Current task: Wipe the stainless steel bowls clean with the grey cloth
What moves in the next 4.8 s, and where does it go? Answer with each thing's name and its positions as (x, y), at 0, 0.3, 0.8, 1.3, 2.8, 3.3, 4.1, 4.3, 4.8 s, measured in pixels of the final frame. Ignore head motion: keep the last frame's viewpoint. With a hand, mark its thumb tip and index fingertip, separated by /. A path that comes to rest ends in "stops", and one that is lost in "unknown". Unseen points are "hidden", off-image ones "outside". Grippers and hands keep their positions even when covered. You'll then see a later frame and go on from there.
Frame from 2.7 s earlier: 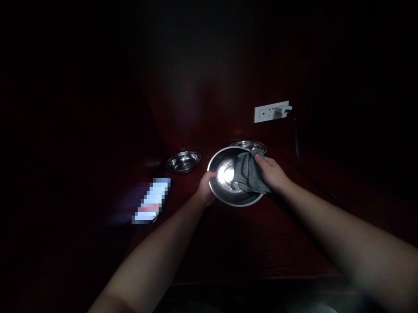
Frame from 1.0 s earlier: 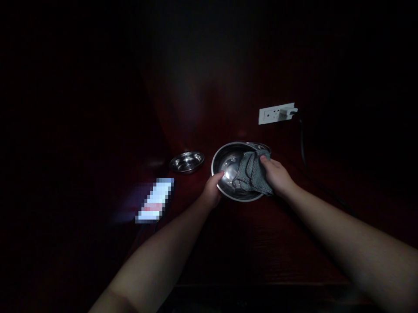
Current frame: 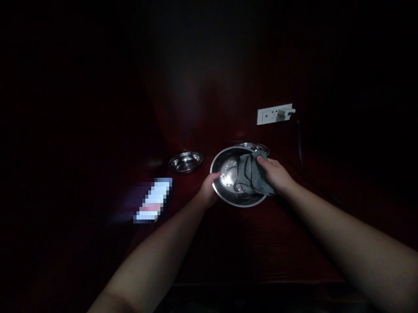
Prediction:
left hand: (220, 172)/(230, 171) (221, 172)/(231, 172) (218, 167)/(226, 164) (223, 169)/(225, 164) (221, 168)/(232, 168) (223, 170)/(233, 172) (224, 174)/(234, 174) stops

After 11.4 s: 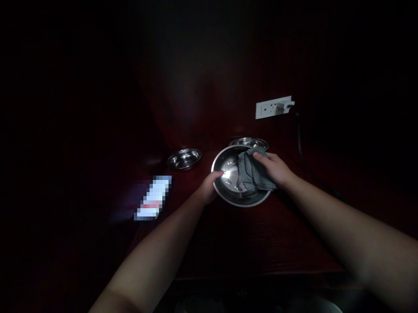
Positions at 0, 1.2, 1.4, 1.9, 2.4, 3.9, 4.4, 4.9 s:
left hand: (224, 172)/(235, 171) (214, 163)/(231, 163) (220, 165)/(230, 163) (224, 167)/(227, 163) (222, 165)/(229, 164) (221, 165)/(236, 169) (222, 166)/(237, 169) (219, 166)/(227, 162)

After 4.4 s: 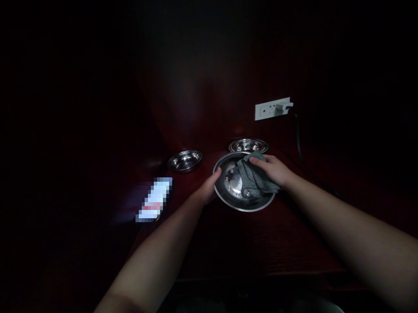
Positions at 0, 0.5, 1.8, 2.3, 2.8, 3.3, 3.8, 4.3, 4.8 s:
large stainless steel bowl: (244, 182) (242, 173) (242, 177) (243, 181) (244, 184) (239, 170) (239, 172) (242, 177) (244, 180)
grey cloth: (257, 177) (256, 170) (255, 175) (256, 176) (257, 178) (254, 169) (254, 171) (257, 174) (258, 176)
left hand: (222, 167)/(237, 170) (219, 167)/(227, 163) (225, 172)/(229, 169) (224, 173)/(230, 172) (223, 171)/(232, 172) (224, 171)/(228, 167) (225, 174)/(231, 172) (226, 177)/(233, 175) (225, 177)/(234, 178)

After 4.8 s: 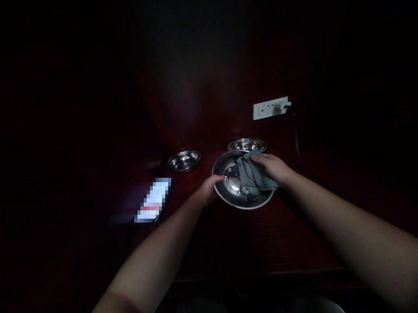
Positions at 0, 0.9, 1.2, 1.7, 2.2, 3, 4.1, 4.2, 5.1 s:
large stainless steel bowl: (243, 179) (238, 171) (238, 171) (239, 172) stops
left hand: (224, 176)/(233, 177) (224, 171)/(225, 163) (223, 170)/(225, 163) (224, 170)/(227, 164) stops

